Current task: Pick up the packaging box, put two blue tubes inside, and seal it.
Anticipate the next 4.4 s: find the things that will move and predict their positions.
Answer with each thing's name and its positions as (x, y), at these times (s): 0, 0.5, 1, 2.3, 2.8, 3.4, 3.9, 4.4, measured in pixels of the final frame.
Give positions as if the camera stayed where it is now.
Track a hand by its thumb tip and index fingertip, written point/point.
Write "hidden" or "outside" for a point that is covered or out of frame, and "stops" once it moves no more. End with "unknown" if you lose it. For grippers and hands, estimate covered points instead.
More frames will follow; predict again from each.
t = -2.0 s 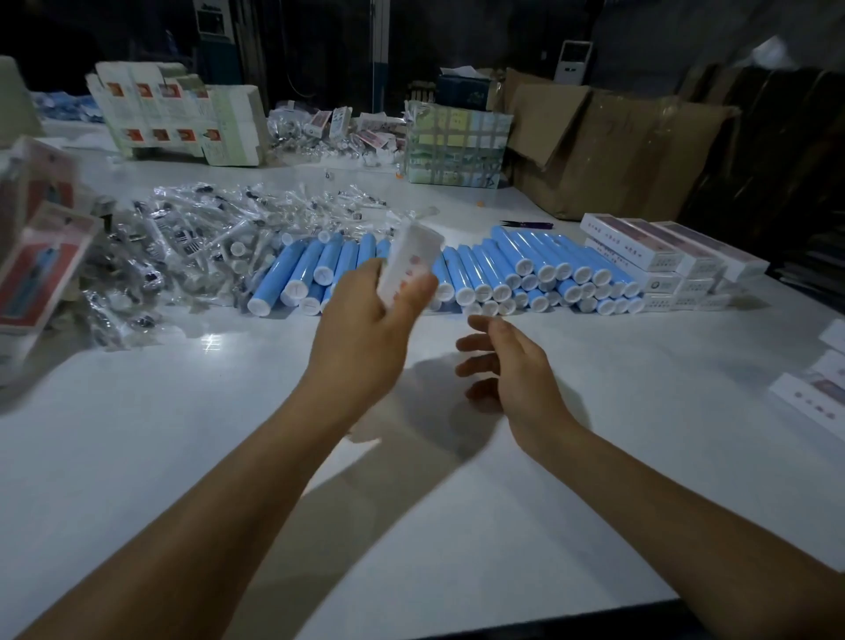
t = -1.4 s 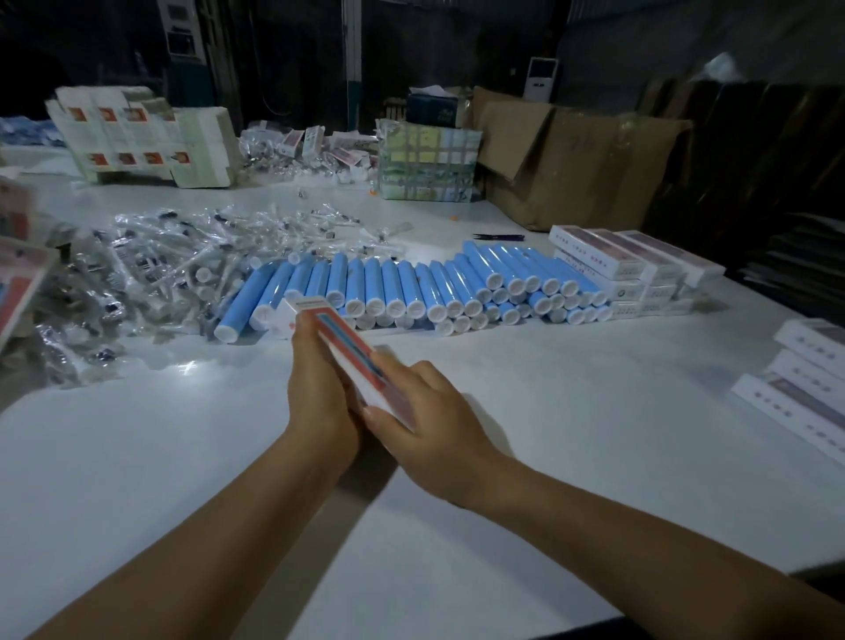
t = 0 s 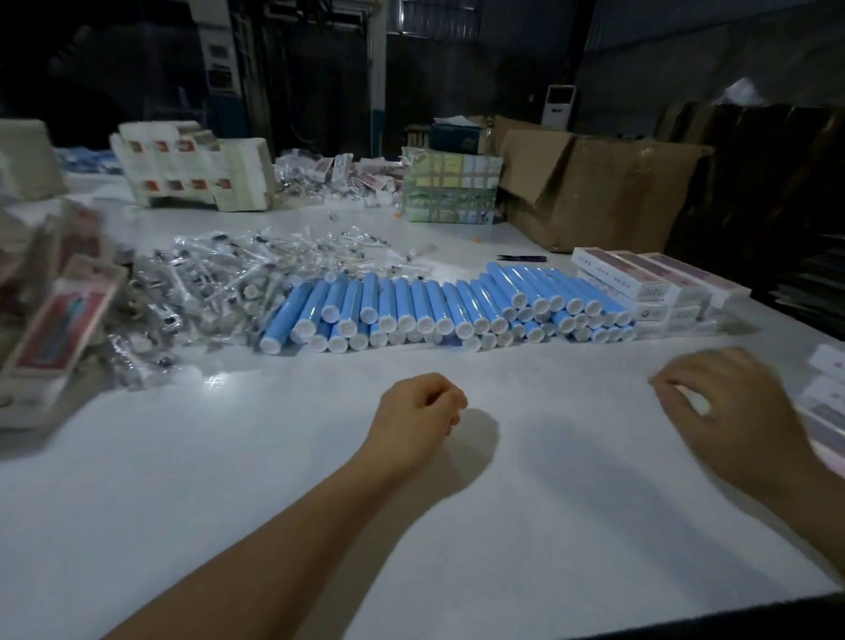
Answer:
white and red packaging box: hidden hidden hidden (365, 360) (404, 369) (402, 399) (408, 398) (409, 396)
blue tube with white cap: hidden hidden hidden hidden hidden (460, 310) (460, 310) (452, 327)
left hand: (452, 395)/(466, 409) (495, 434)/(469, 456) (346, 332)/(324, 350) (393, 380)/(379, 339) (430, 365)/(400, 293) (462, 399)/(437, 347) (463, 404)/(442, 356) (467, 408)/(442, 360)
right hand: (664, 380)/(660, 392) (403, 395)/(409, 406) (411, 396)/(405, 406) (427, 377)/(414, 351) (454, 362)/(438, 357) (475, 291)/(468, 287) (447, 292)/(450, 298) (443, 312)/(447, 311)

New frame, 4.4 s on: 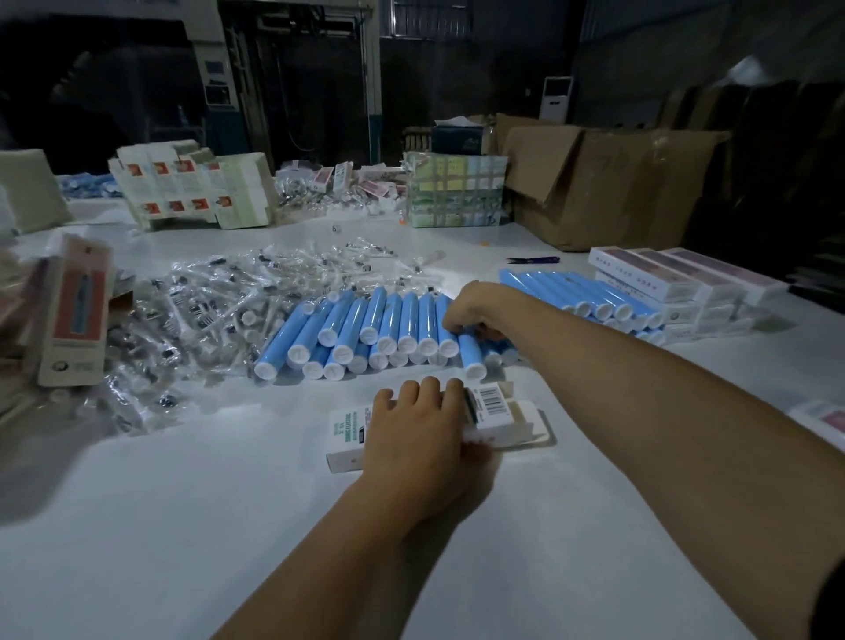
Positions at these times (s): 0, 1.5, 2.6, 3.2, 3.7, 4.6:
brush head in clear wrapper: hidden hidden (401, 322) (516, 384) hidden hidden
right hand: (457, 329)/(462, 326) (193, 388)/(192, 400) (448, 303)/(435, 312) (521, 383)/(512, 378) (540, 375)/(533, 366) (498, 394)/(492, 392)

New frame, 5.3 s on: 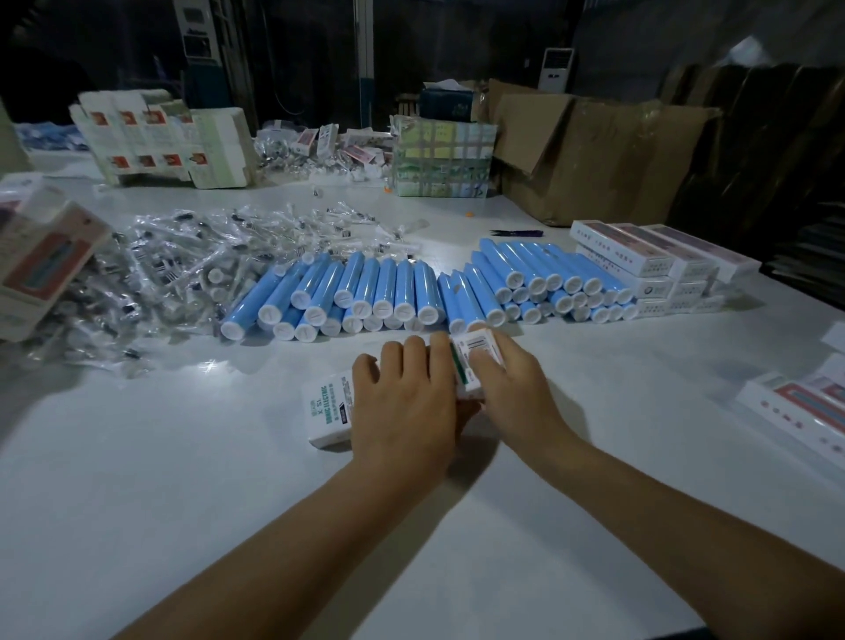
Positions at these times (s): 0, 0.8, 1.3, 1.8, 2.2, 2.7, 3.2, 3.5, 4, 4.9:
white and red packaging box: (404, 388) (407, 387) (408, 392) (404, 387) (398, 393) (400, 399) (398, 396) (367, 331) (395, 361) (814, 432)
left hand: (468, 400)/(423, 343) (465, 401)/(421, 342) (475, 393)/(430, 350) (473, 384)/(425, 339) (443, 409)/(419, 356) (446, 411)/(425, 366) (466, 377)/(432, 326) (311, 261)/(365, 268) (344, 308)/(381, 328) (420, 360)/(443, 358)
right hand: (473, 347)/(460, 337) (491, 339)/(465, 330) (492, 349)/(472, 324) (476, 350)/(467, 323) (476, 359)/(472, 325) (458, 358)/(469, 317) (469, 334)/(464, 310) (470, 348)/(472, 305) (401, 411)/(410, 340) (837, 458)/outside

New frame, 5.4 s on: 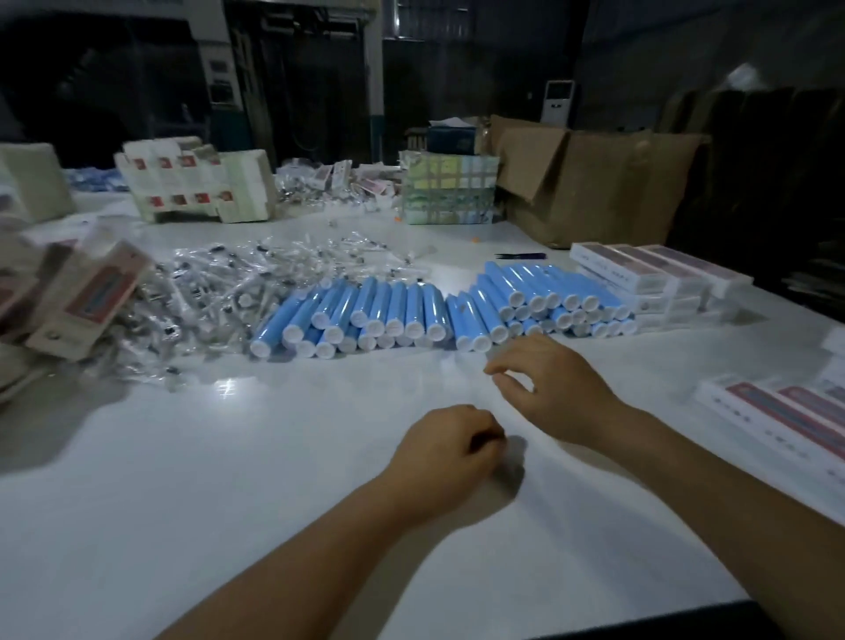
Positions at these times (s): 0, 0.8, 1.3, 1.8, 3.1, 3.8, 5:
white and red packaging box: hidden outside hidden hidden (401, 395) (401, 398) (385, 404)
blue tube with white cap: (487, 314) (487, 314) (487, 314) (487, 314) (487, 314) (502, 302) hidden

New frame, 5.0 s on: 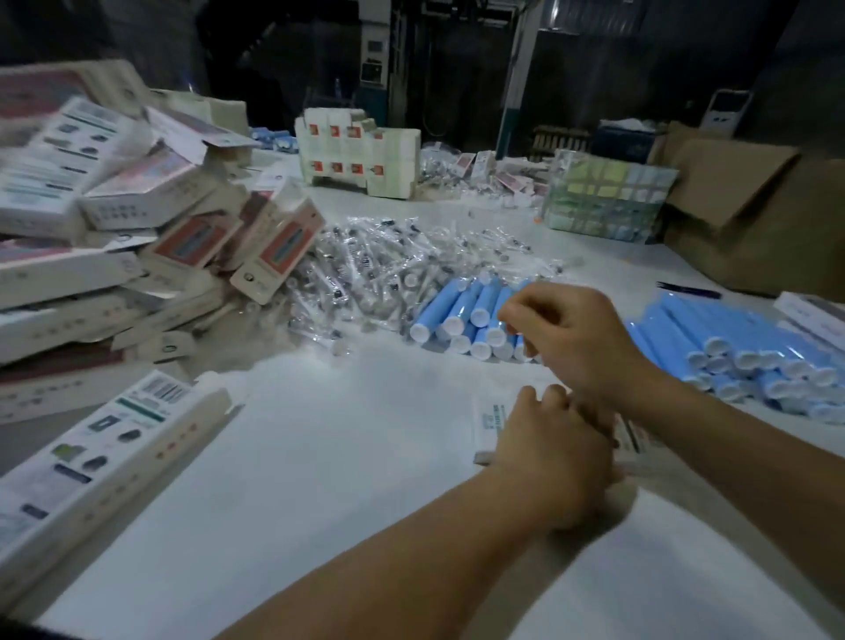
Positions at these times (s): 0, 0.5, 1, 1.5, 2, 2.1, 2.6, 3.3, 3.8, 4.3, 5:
white and red packaging box: (548, 430) (563, 434) (580, 438) (584, 436) (595, 435) (590, 433) (580, 422) (591, 445) (603, 422) (607, 428) (605, 436)
brush head in clear wrapper: hidden hidden (593, 329) (701, 444) hidden hidden hidden hidden hidden hidden hidden
right hand: (508, 306)/(508, 330) (335, 330)/(338, 335) (625, 350)/(620, 349) (741, 444)/(726, 430) (760, 447)/(759, 434) (752, 453)/(750, 449) (708, 464)/(706, 423) (699, 447)/(698, 442) (751, 399)/(741, 395) (695, 414)/(692, 407) (724, 419)/(682, 391)

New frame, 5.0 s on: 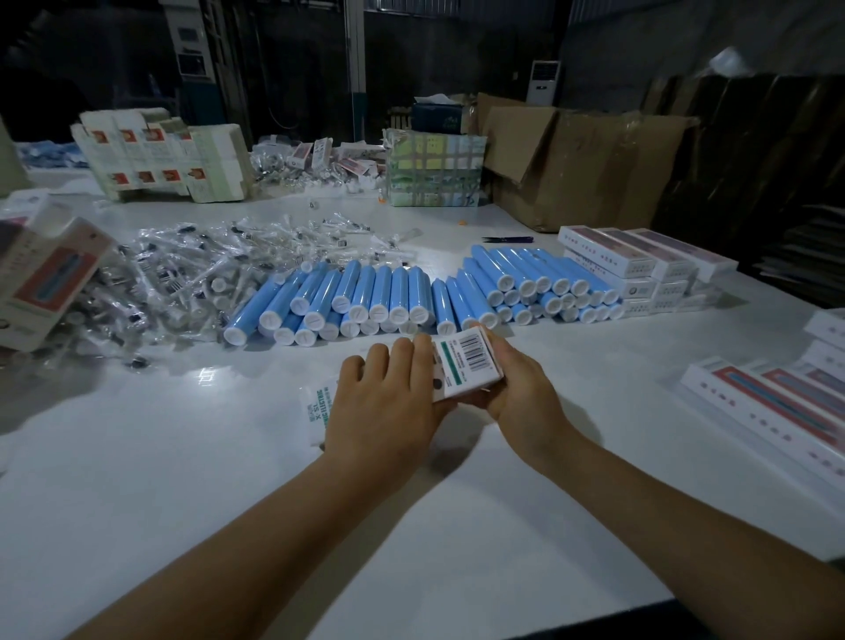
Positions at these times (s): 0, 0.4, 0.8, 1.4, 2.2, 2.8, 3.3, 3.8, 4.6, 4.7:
white and red packaging box: (405, 383) (402, 382) (409, 385) (390, 381) (391, 358) (375, 348) (712, 404) (783, 408) (659, 380) hidden
left hand: (445, 397)/(405, 348) (444, 397)/(404, 343) (444, 408)/(410, 345) (446, 383)/(409, 318) (446, 358)/(409, 303) (368, 305)/(389, 316) (409, 342)/(428, 345) (417, 370)/(435, 369) (422, 380)/(420, 407) (424, 383)/(424, 407)
right hand: (485, 341)/(456, 327) (490, 344)/(466, 322) (493, 351)/(468, 327) (467, 357)/(462, 327) (464, 340)/(461, 307) (399, 392)/(401, 333) (713, 433)/(710, 397) (788, 423)/(794, 402) (409, 391)/(413, 395) (410, 397)/(415, 400)

